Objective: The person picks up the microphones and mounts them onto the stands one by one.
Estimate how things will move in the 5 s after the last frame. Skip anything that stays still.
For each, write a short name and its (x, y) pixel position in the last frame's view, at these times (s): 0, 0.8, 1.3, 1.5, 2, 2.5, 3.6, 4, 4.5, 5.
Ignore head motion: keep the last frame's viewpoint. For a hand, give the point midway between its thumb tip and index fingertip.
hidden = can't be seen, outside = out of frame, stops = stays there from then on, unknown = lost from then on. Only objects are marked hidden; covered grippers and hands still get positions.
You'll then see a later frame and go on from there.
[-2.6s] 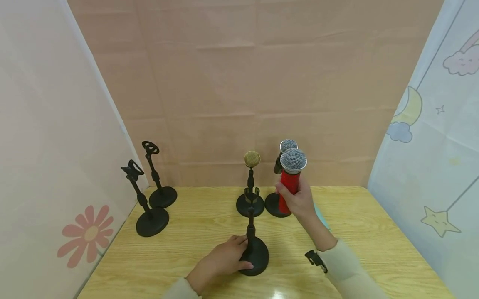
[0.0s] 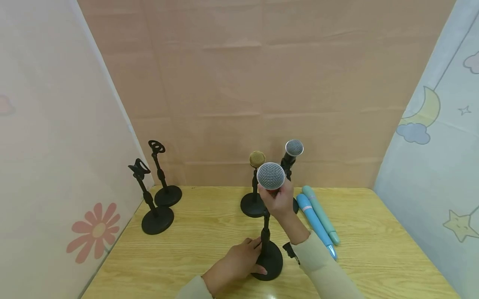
left hand: (271, 262) (271, 262) (271, 263) (271, 263) (271, 265) (271, 265) (271, 266) (271, 264) (271, 262) (265, 242)
right hand: (266, 183) (263, 186) (265, 189) (266, 188) (262, 188) (261, 192) (261, 193) (264, 193) (278, 204) (279, 221)

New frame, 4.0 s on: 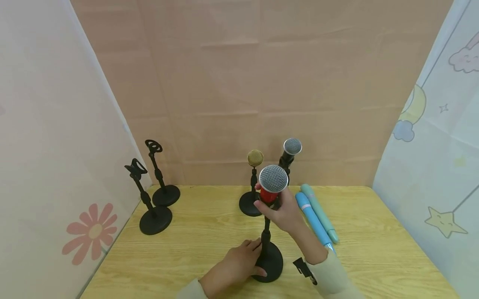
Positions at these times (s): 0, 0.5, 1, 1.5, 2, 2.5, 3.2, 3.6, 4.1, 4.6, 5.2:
red microphone with silver mesh head: (270, 189) (270, 189) (270, 189) (270, 189) (270, 189) (270, 189) (270, 189) (270, 189) (270, 196) (270, 203) (270, 203)
left hand: (270, 263) (270, 262) (264, 242) (265, 237) (270, 236) (274, 239) stops
right hand: (262, 193) (277, 203) (277, 221) (275, 231) (271, 246) (268, 258) (270, 266) (271, 268) stops

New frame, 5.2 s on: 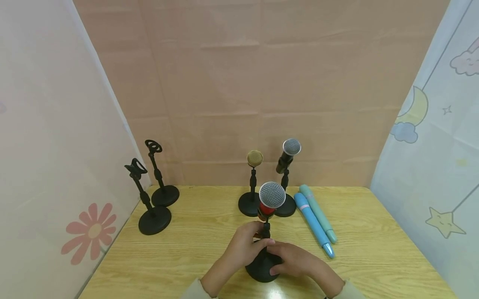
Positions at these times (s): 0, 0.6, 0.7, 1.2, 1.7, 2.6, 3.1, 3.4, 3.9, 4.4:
red microphone with silver mesh head: (269, 203) (268, 203) (268, 203) (267, 204) (260, 199) (239, 185) (231, 179) (229, 177) (223, 171) (221, 166)
black microphone stand: (266, 241) (265, 241) (265, 241) (265, 241) (259, 236) (240, 221) (233, 214) (231, 211) (226, 204) (223, 200)
left hand: (276, 240) (273, 247) (269, 252) (262, 262) (259, 258) (242, 244) (234, 236) (232, 233) (228, 225) (226, 220)
right hand: (272, 269) (268, 266) (267, 265) (270, 265) (265, 259) (247, 244) (239, 237) (237, 234) (232, 226) (229, 221)

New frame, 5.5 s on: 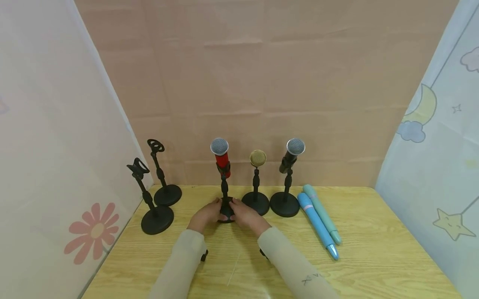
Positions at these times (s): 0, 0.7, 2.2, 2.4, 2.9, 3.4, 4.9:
left hand: (227, 210) (227, 207) (181, 227) (173, 228) (159, 229) (155, 224) (158, 221)
right hand: (232, 212) (232, 211) (307, 208) (313, 211) (319, 216) (321, 221) (319, 217)

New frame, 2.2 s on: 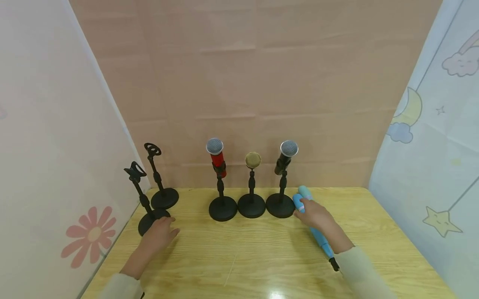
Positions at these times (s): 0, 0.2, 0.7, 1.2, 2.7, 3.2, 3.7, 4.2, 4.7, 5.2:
blue microphone with pink band: (314, 227) (314, 227) (312, 225) (313, 224) (313, 223) (314, 210) (315, 209) (312, 208) stops
black microphone stand: (144, 202) (144, 202) (145, 203) (144, 202) (145, 203) (152, 206) (162, 210) (174, 212) (187, 217) (197, 219)
left hand: (178, 229) (170, 230) (156, 232) (152, 226) (155, 224) (161, 228) (169, 234) (181, 237) (193, 242) (201, 246)
right hand: (302, 208) (308, 211) (314, 216) (316, 221) (314, 217) (317, 207) (310, 203) (307, 203) stops

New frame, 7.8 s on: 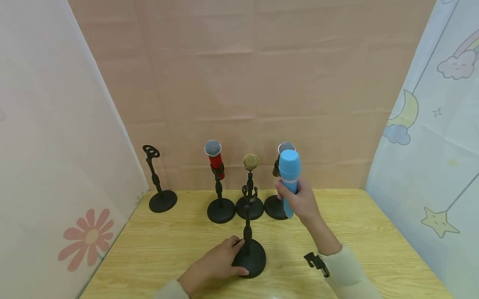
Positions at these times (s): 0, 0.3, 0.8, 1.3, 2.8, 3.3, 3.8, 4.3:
blue microphone with pink band: (290, 182) (284, 177) (278, 174) (272, 171) (260, 177) stops
black microphone stand: (248, 233) (250, 235) (254, 235) (256, 235) stops
left hand: (250, 260) (253, 261) (257, 262) (259, 263) (261, 263) (262, 263) (261, 261) (259, 251)
right hand: (282, 185) (277, 180) (271, 177) (265, 176) (253, 184) (250, 190) (259, 185) (273, 206)

